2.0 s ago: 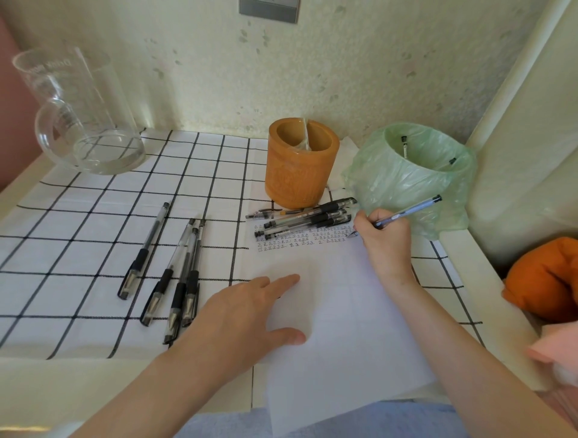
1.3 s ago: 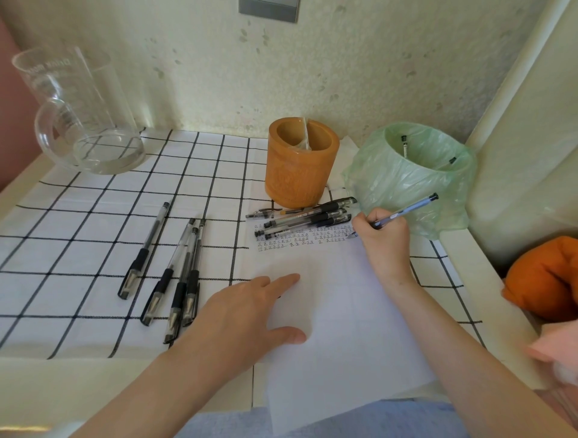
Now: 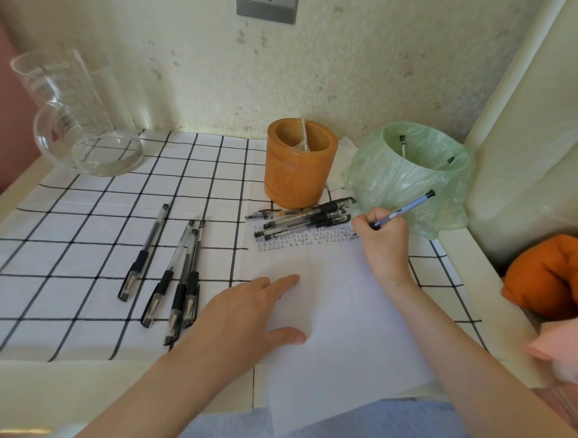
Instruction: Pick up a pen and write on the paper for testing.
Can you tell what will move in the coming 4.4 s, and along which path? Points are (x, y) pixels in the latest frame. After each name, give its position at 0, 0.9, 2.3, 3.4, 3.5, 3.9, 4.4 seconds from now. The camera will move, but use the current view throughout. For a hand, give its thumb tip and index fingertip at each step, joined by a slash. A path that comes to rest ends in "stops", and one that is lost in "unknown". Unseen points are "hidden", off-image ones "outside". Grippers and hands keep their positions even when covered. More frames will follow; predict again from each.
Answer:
gel pen with bluish barrel: (396, 214) (369, 228) (331, 238) (299, 206) stops
clear gel pen with black grip: (193, 273) (193, 273) (193, 273) (193, 273) (193, 273) (209, 252) (289, 232)
left hand: (311, 326)/(306, 259) (296, 270)/(281, 196) (288, 270)/(279, 297) (205, 260)/(176, 255) (209, 258)/(181, 252) (208, 259)/(193, 266) (273, 250)/(280, 257)
right hand: (358, 219)/(374, 232) (329, 230)/(343, 240) (305, 247)/(297, 252) (343, 207)/(324, 191) (346, 207)/(324, 189) (332, 208)/(319, 195) (289, 240)/(265, 227)

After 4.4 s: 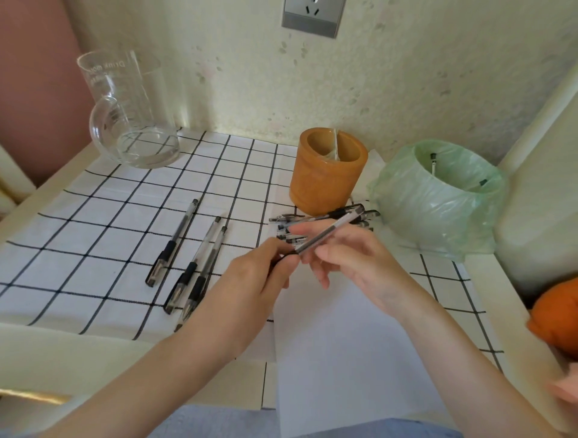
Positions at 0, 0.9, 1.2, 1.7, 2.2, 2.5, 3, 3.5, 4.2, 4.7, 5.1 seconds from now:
clear gel pen with black grip: (318, 238) (413, 226) (428, 229) (430, 233) (425, 233) (425, 232) (428, 232) (425, 232) (426, 232) (424, 229) (405, 227)
left hand: (296, 254)/(303, 261) (331, 310)/(322, 272) (324, 322)/(323, 260) (322, 320)/(321, 260) (321, 321)/(320, 261) (322, 319)/(320, 261) (322, 319)/(320, 261) (322, 319)/(320, 261) (321, 319)/(320, 261) (321, 320)/(320, 262) (286, 264)/(294, 218)
right hand: (312, 246)/(290, 231) (376, 215)/(380, 212) (380, 210)/(383, 234) (386, 230)/(397, 246) (384, 232)/(399, 246) (385, 232)/(399, 247) (385, 234)/(399, 246) (383, 233)/(395, 247) (385, 235)/(402, 246) (384, 228)/(397, 244) (364, 209)/(351, 226)

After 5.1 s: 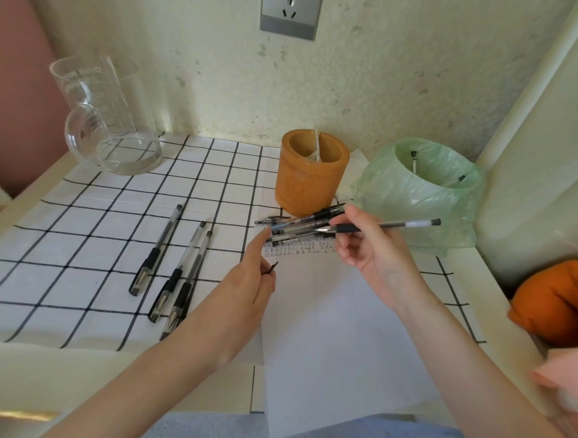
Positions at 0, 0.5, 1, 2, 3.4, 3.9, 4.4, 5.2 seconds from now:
clear gel pen with black grip: (379, 226) (339, 244) (324, 240) (355, 203) hidden hidden hidden hidden
labelled gel pen with black grip: (190, 283) (190, 283) (190, 283) (190, 283) (284, 247) (304, 251) (316, 249) (413, 228)
left hand: (271, 266)/(277, 220) (294, 278)/(276, 210) (297, 277)/(287, 300) (280, 268)/(260, 278) (276, 255)/(279, 260) (291, 267)/(292, 276) (308, 277)/(314, 278) (305, 319)/(303, 262)
right hand: (346, 209)/(334, 226) (312, 242)/(330, 251) (310, 242)/(298, 252) (338, 215)/(330, 226) (286, 240)/(275, 241) (296, 245)/(292, 253) (296, 251)/(305, 257) (367, 215)/(373, 244)

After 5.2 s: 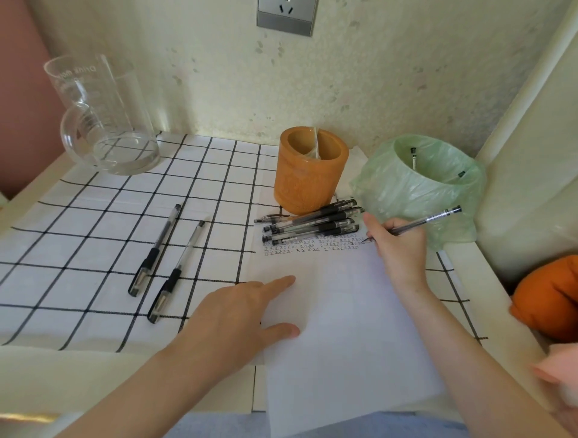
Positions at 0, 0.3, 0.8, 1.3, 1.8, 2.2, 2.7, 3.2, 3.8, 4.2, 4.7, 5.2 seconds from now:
labelled gel pen with black grip: (414, 225) (414, 224) (409, 224) (410, 224) (410, 223) (409, 223) (409, 223) (424, 216) (362, 238) (334, 254) (319, 245) (358, 211)
left hand: (306, 318)/(303, 260) (306, 315)/(303, 258) (306, 314)/(304, 257) (306, 313)/(304, 256) (307, 312)/(303, 254) (307, 313)/(303, 255) (307, 313)/(303, 255) (307, 311)/(302, 251) (295, 270)/(280, 209) (306, 286)/(304, 238) (294, 269)/(281, 297) (287, 270)/(278, 274)
right hand: (366, 212)/(374, 241) (373, 227)/(376, 241) (369, 226)/(376, 244) (370, 229)/(379, 245) (372, 229)/(380, 245) (370, 231)/(380, 246) (370, 230)/(384, 243) (374, 204)/(376, 229) (327, 230)/(347, 246) (299, 257)/(315, 265) (305, 244)/(289, 255) (335, 212)/(321, 232)

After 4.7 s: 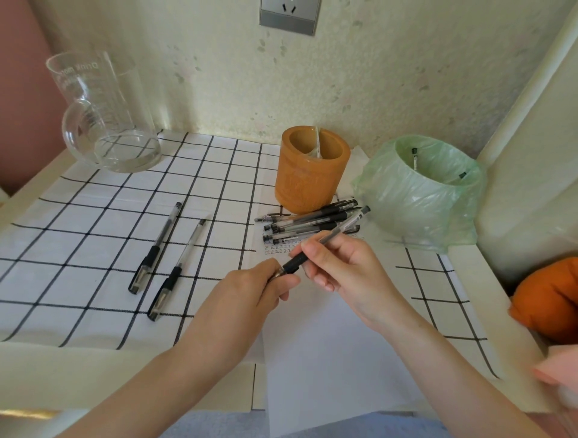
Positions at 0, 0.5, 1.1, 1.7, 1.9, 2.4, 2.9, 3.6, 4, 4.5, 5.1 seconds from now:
labelled gel pen with black grip: (320, 244) (359, 210) (314, 221) (314, 262) (311, 262) (306, 232) stops
whitish gel pen with black grip: (177, 269) (177, 269) (208, 252) (263, 249) (269, 256) (306, 307) (298, 268) (315, 249) (320, 251) (341, 239) (417, 222)
left hand: (295, 269)/(281, 295) (288, 269)/(278, 273) (186, 283)/(191, 261) (261, 264)/(271, 249) (268, 271)/(276, 258) (297, 307)/(312, 294) (294, 281)/(303, 275) (295, 264)/(308, 274) (299, 259)/(321, 271) (312, 266)/(315, 260) (304, 306)/(302, 254)
right hand: (306, 243)/(289, 254) (336, 211)/(322, 231) (343, 224)/(329, 204) (328, 216)/(327, 228) (315, 242)/(326, 261) (316, 246)/(306, 240) (329, 231)/(316, 233) (310, 245)/(308, 247) (306, 255)/(316, 256) (328, 226)/(347, 241) (382, 206)/(378, 221)

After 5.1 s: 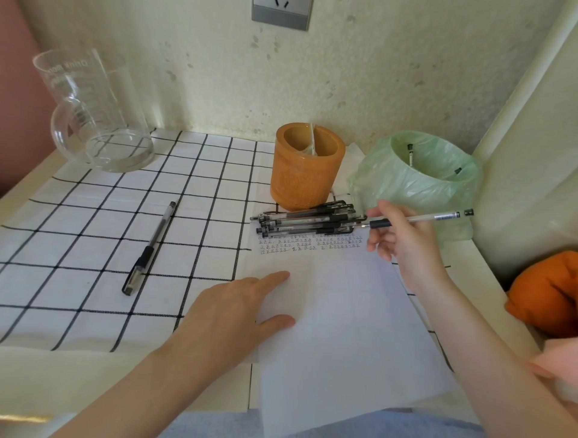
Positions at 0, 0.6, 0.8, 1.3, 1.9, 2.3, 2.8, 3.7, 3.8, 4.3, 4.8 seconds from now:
whitish gel pen with black grip: (413, 219) (414, 223) (411, 223) (411, 223) (410, 222) (410, 222) (410, 221) (400, 226) (390, 230) (425, 221) (417, 227)
pen cap with black clip: hidden hidden hidden hidden hidden hidden hidden (275, 272) (280, 268) (282, 290) (277, 298)
left hand: (300, 304)/(298, 252) (300, 305)/(298, 252) (301, 305)/(299, 252) (301, 304)/(299, 252) (300, 305)/(297, 254) (299, 306)/(297, 255) (300, 303)/(297, 253) (285, 272)/(290, 224) (293, 274)/(289, 222) (296, 293)/(301, 289) (292, 301)/(297, 291)
right hand: (378, 202)/(374, 217) (374, 223)/(385, 240) (372, 224)/(383, 241) (373, 223)/(382, 240) (371, 227)/(384, 240) (370, 227)/(383, 240) (372, 228)/(385, 239) (365, 208)/(369, 226) (353, 212)/(372, 233) (383, 204)/(387, 222) (379, 228)/(390, 239)

